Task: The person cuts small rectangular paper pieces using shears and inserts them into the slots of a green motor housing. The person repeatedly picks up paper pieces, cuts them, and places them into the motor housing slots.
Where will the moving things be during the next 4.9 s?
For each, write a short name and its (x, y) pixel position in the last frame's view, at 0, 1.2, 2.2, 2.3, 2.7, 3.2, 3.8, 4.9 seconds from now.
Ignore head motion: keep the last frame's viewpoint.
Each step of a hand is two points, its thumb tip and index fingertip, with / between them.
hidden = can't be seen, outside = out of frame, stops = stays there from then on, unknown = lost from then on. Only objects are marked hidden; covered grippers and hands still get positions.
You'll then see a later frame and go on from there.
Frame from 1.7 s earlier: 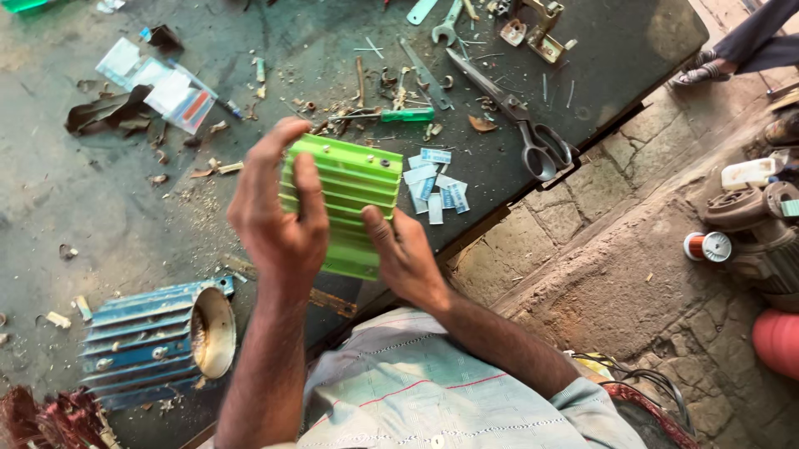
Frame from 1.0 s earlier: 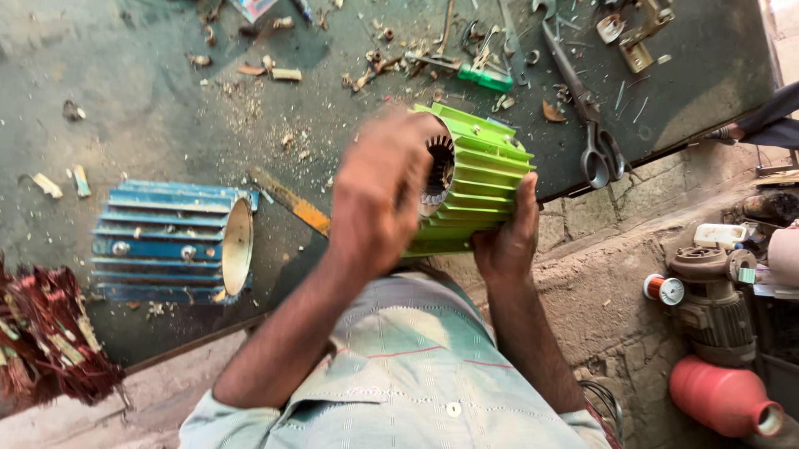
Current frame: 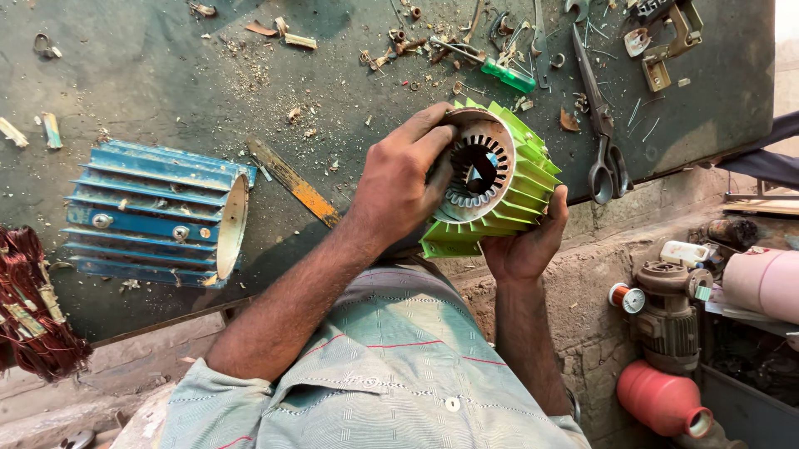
green finned motor housing: (487, 177) (491, 183) (490, 179) (489, 179) (489, 183) (487, 184) (495, 187) (416, 224)
left hand: (448, 162)/(451, 129) (444, 156)/(442, 139) (451, 170)/(445, 134) (450, 169)/(444, 136) (441, 165)/(439, 143) (444, 169)/(442, 148) (453, 144)/(455, 124) (404, 226)/(393, 200)
right hand: (566, 190)/(522, 161) (573, 192)/(533, 162) (572, 194)/(531, 165) (572, 195)/(533, 166) (572, 199)/(531, 170) (570, 199)/(529, 172) (577, 206)/(538, 181) (515, 249)/(497, 240)

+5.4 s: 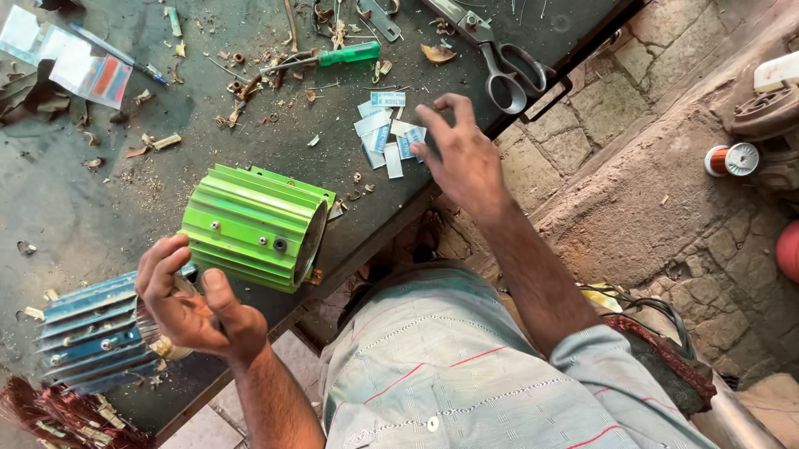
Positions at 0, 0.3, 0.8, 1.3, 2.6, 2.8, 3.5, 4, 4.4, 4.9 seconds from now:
small rectangular paper piece: (412, 142) (410, 143) (414, 138) (419, 131) (392, 283) (385, 306) (382, 318) (374, 328) (378, 330) (384, 333)
left hand: (208, 271)/(185, 250) (223, 279)/(200, 262) (268, 241)/(254, 236) (289, 251)/(276, 237) (374, 233)/(386, 229) (375, 251)/(382, 240) (379, 268)/(374, 252) (369, 281)/(374, 262) (376, 293)/(375, 282) (301, 280)/(293, 263)
right hand: (415, 148)/(425, 114) (407, 148)/(418, 134) (397, 137)/(406, 112) (404, 130)/(421, 116) (401, 274)/(413, 258) (408, 263)/(407, 247) (407, 275)/(394, 256) (392, 292)/(386, 265) (393, 308)/(389, 286) (400, 295)/(399, 271)

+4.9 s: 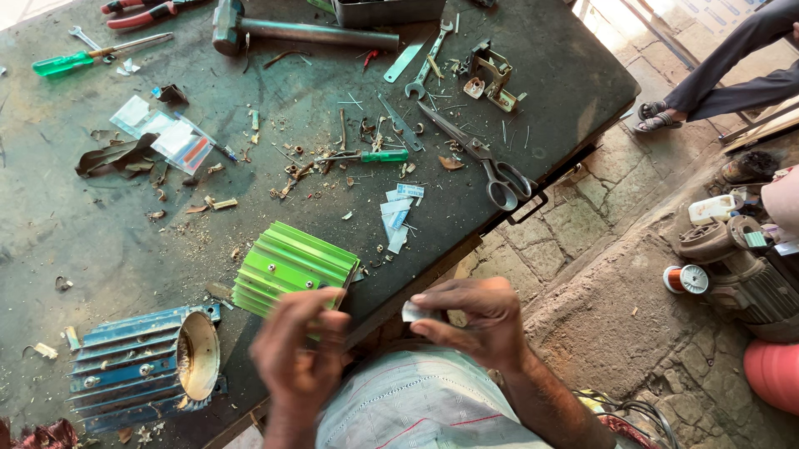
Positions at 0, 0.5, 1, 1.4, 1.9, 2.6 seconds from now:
green finned motor housing: (296, 274) (296, 274) (296, 274) (296, 274) (289, 278) (324, 262)
small rectangular paper piece: (413, 312) (441, 301) (459, 292) (448, 286) (441, 281) (413, 280)
left hand: (341, 309)/(337, 296) (298, 273)/(299, 274) (287, 287)/(241, 268) (343, 319)/(236, 283) (335, 315)/(247, 263) (377, 248)/(328, 206)
right hand: (419, 325)/(419, 304) (442, 316)/(443, 295) (459, 302)/(462, 281) (446, 296)/(448, 274) (437, 289)/(438, 269) (406, 288)/(408, 270)

